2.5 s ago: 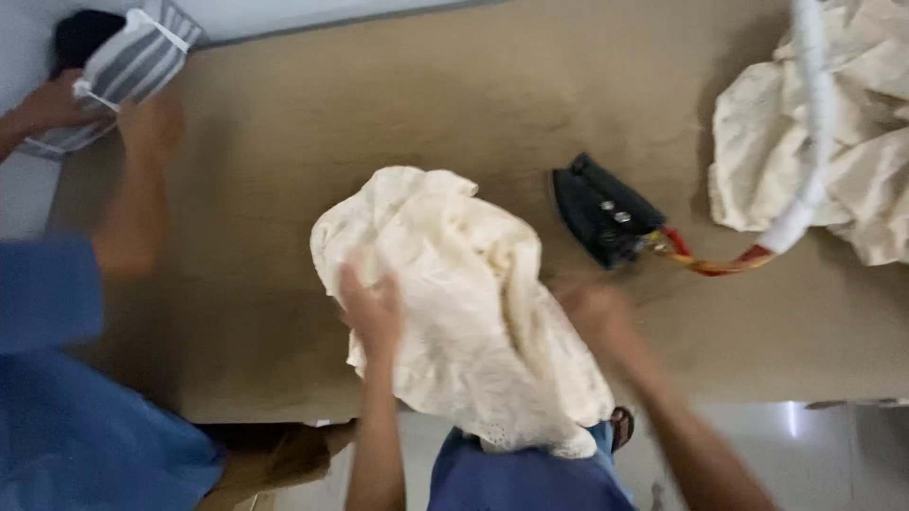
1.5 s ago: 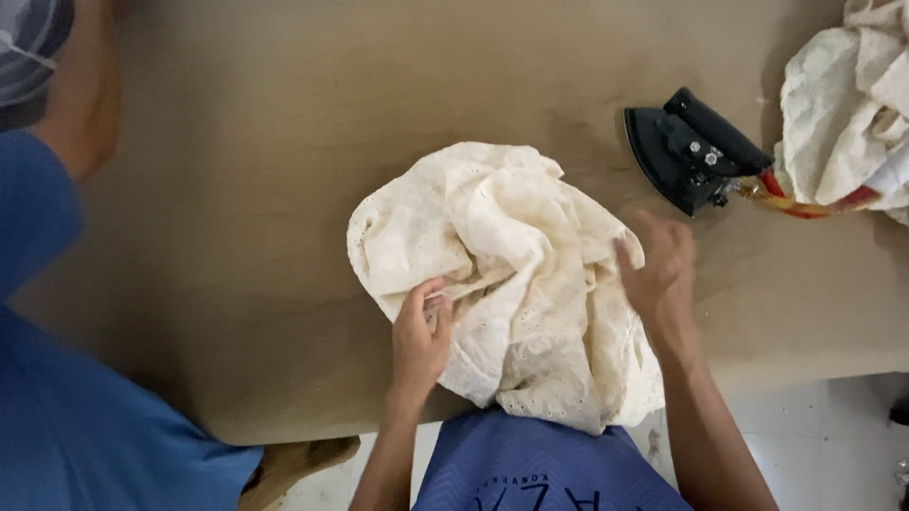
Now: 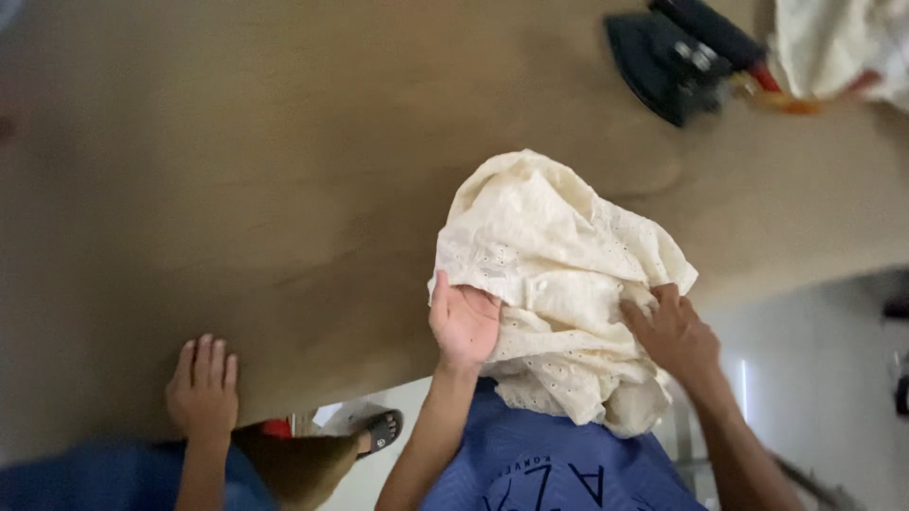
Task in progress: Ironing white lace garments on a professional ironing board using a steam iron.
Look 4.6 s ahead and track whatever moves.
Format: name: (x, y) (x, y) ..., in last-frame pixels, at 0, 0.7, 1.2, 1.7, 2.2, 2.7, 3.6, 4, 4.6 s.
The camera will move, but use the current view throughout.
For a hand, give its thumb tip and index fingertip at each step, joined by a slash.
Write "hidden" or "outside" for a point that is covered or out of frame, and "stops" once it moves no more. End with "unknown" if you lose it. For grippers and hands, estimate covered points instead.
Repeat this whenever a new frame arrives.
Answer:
cream lace blouse: (561, 284) (588, 330) (615, 359) (566, 304) (373, 489) (303, 296) (284, 257) (293, 255) (298, 263)
left hand: (429, 263)/(455, 263) (543, 346)/(530, 320) (480, 394)/(489, 373) (441, 288)/(447, 272) (252, 457)/(240, 440) (156, 204)/(143, 194) (273, 196)/(243, 197) (400, 213)/(375, 184) (411, 239)/(403, 218)
right hand: (620, 313)/(659, 298) (649, 332)/(655, 328) (726, 418)/(745, 407) (669, 185)/(695, 194) (637, 427)/(629, 408) (565, 187)/(571, 178) (603, 187)/(619, 201) (601, 184)/(620, 172) outside/(668, 3)

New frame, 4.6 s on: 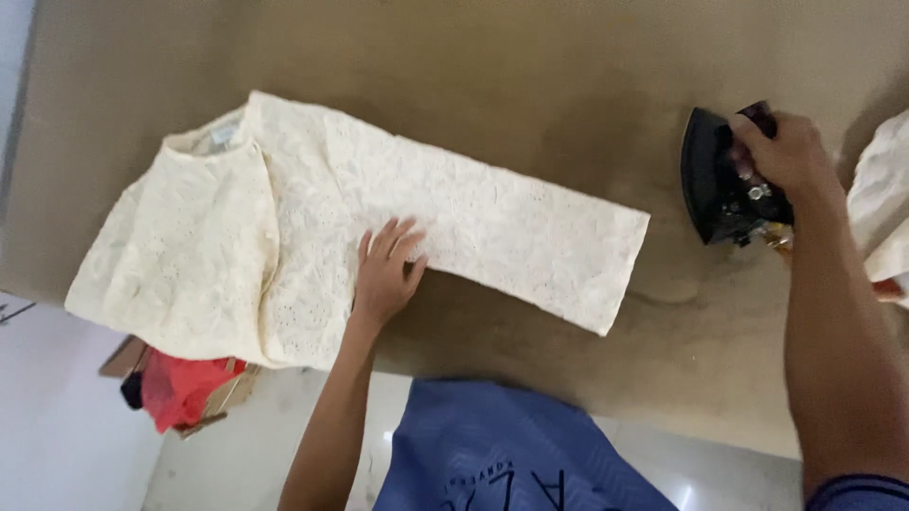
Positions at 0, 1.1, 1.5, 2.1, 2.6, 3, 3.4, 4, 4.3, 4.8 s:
cream lace blouse: (313, 234) (323, 234) (287, 225) (325, 214) (413, 140) (458, 216) (450, 268) (546, 379) (548, 276) (521, 276)
black steam iron: (736, 177) (432, 229) (301, 120) (510, 202) (598, 112) (634, 91) stops
left hand: (422, 253)/(423, 231) (269, 103)/(267, 99) (226, 107)/(228, 94) (198, 183)/(184, 182) (447, 181)/(448, 175) (448, 242)/(456, 215) (469, 333)/(446, 302) (259, 490)/(291, 480) (227, 232)/(221, 241) (480, 177)/(479, 163)
right hand: (725, 126)/(749, 138) (374, 196)/(419, 207) (229, 83)/(273, 88) (475, 152)/(515, 172) (579, 74)/(614, 60) (501, 189)/(512, 178) (545, 286)/(543, 272) unknown

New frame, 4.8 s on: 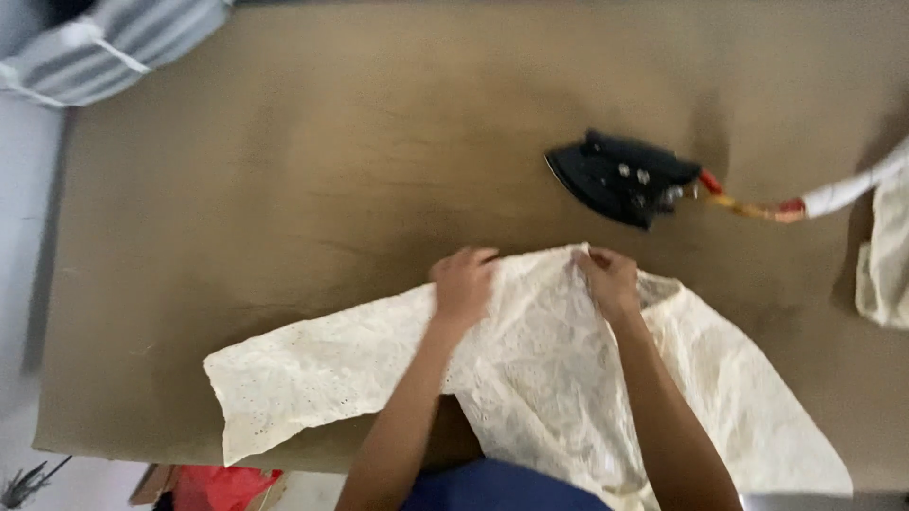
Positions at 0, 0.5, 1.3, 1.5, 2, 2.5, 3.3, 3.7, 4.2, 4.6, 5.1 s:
cream lace blouse: (547, 369) (540, 368) (517, 375) (522, 378) (533, 376) (521, 386) (499, 360) (514, 369) (424, 356) (358, 368) (369, 393)
black steam iron: (622, 177) (622, 177) (549, 297) (543, 262) (525, 190) (528, 185) (539, 192) (436, 349) (264, 411) (218, 322) (298, 377)
left hand: (487, 274)/(484, 258) (517, 270)/(508, 267) (488, 272)/(479, 267) (449, 292)/(442, 282) (401, 350)/(387, 334) (250, 418)/(242, 423) (249, 390)/(246, 396) (259, 389)/(251, 398) (230, 404)/(226, 416) (236, 426)/(235, 439) (215, 359)/(225, 350)
right hand: (576, 256)/(584, 254) (579, 253)/(609, 243) (525, 267)/(564, 274) (524, 227)/(561, 239) (513, 160)/(554, 157) (470, 289)/(494, 247) (509, 133)/(536, 135) (402, 345)/(438, 310) (201, 427)/(251, 391) (177, 317)/(206, 311) (245, 381)/(277, 378)

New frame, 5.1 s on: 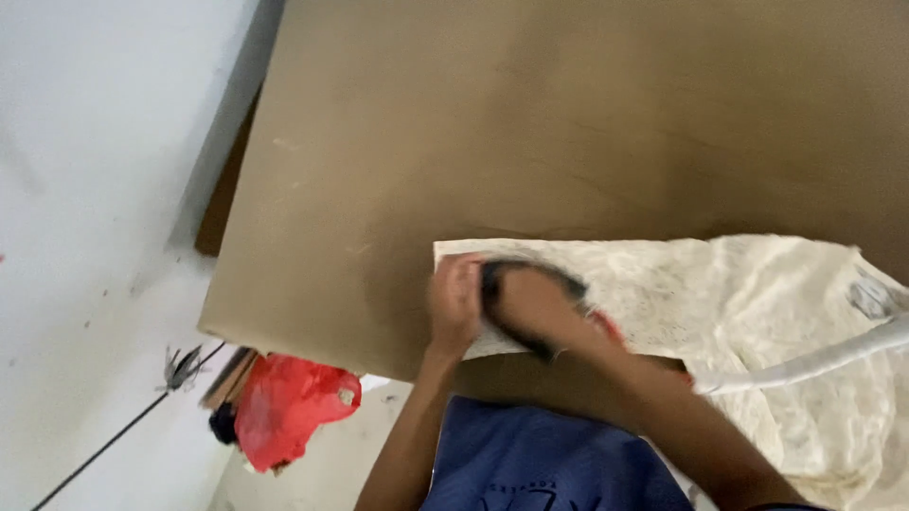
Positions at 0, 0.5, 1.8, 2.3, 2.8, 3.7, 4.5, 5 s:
cream lace blouse: (739, 334) (807, 356) (836, 390) (748, 468) (759, 426) (671, 303) (662, 314) (675, 286)
black steam iron: (533, 305) (677, 309) (859, 172) stops
left hand: (473, 268)/(473, 261) (561, 276)/(555, 251) (751, 272)/(734, 263) (563, 433)/(564, 416) (518, 296)/(508, 288) (486, 239)/(424, 216) (589, 275)/(577, 254) (663, 210)/(641, 164)
right hand: (487, 297)/(509, 302) (668, 301)/(684, 289) outside outside unknown

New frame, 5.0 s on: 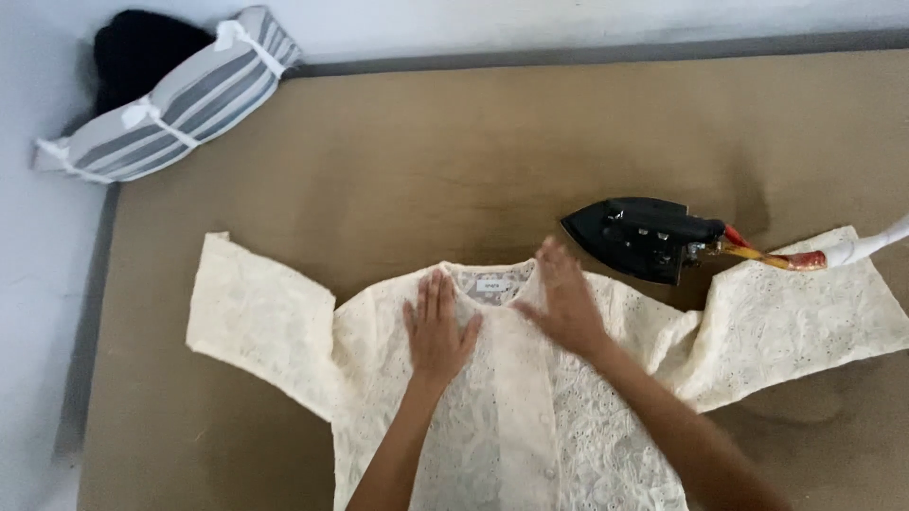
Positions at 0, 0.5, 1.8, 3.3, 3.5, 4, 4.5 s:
cream lace blouse: (504, 390) (504, 397) (508, 399) (470, 397) (473, 397) (482, 393) (492, 395)
black steam iron: (642, 237) (567, 245) (403, 466) outside outside (730, 471) (868, 333)
left hand: (477, 315)/(445, 276) (463, 299)/(438, 268) (312, 425)/(313, 413) (660, 395)/(657, 372) (687, 368)/(676, 354) (501, 393)/(495, 383) (342, 403)/(329, 400)
right hand: (523, 297)/(548, 248) (539, 228)/(570, 226) (342, 468)/(379, 439) outside/(603, 496) outside (708, 454)/(725, 444) (661, 387)/(670, 404)

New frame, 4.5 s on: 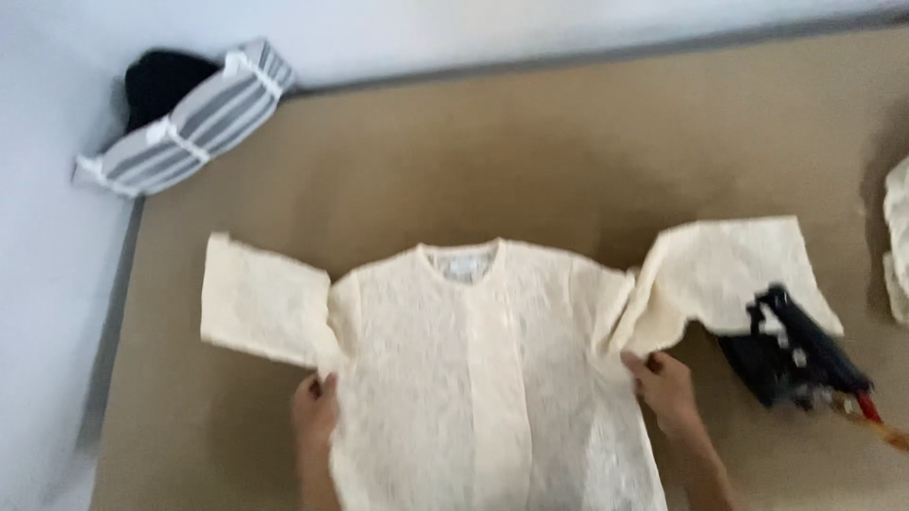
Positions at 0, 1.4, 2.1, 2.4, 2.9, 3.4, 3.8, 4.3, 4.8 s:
cream lace blouse: (476, 376) (473, 198) (478, 255) (495, 268) (497, 257) (494, 257) (486, 251) stops
black steam iron: (788, 355) (788, 355) (788, 355) (788, 355) (788, 355) (788, 355) (788, 355) (682, 244) (606, 199)
left hand: (330, 377)/(320, 377) (452, 254)/(436, 234) (591, 366)/(557, 355) (568, 365)/(553, 365) (555, 375)/(540, 374) (551, 386)/(535, 389) (724, 398)/(719, 363) stops
right hand: (627, 352)/(637, 369) (648, 123)/(679, 96) (765, 315)/(784, 282) (707, 382)/(732, 351) (706, 385)/(713, 370) (715, 401)/(701, 383) (727, 419)/(716, 389) (693, 198)/(700, 186) (595, 151)/(630, 167)

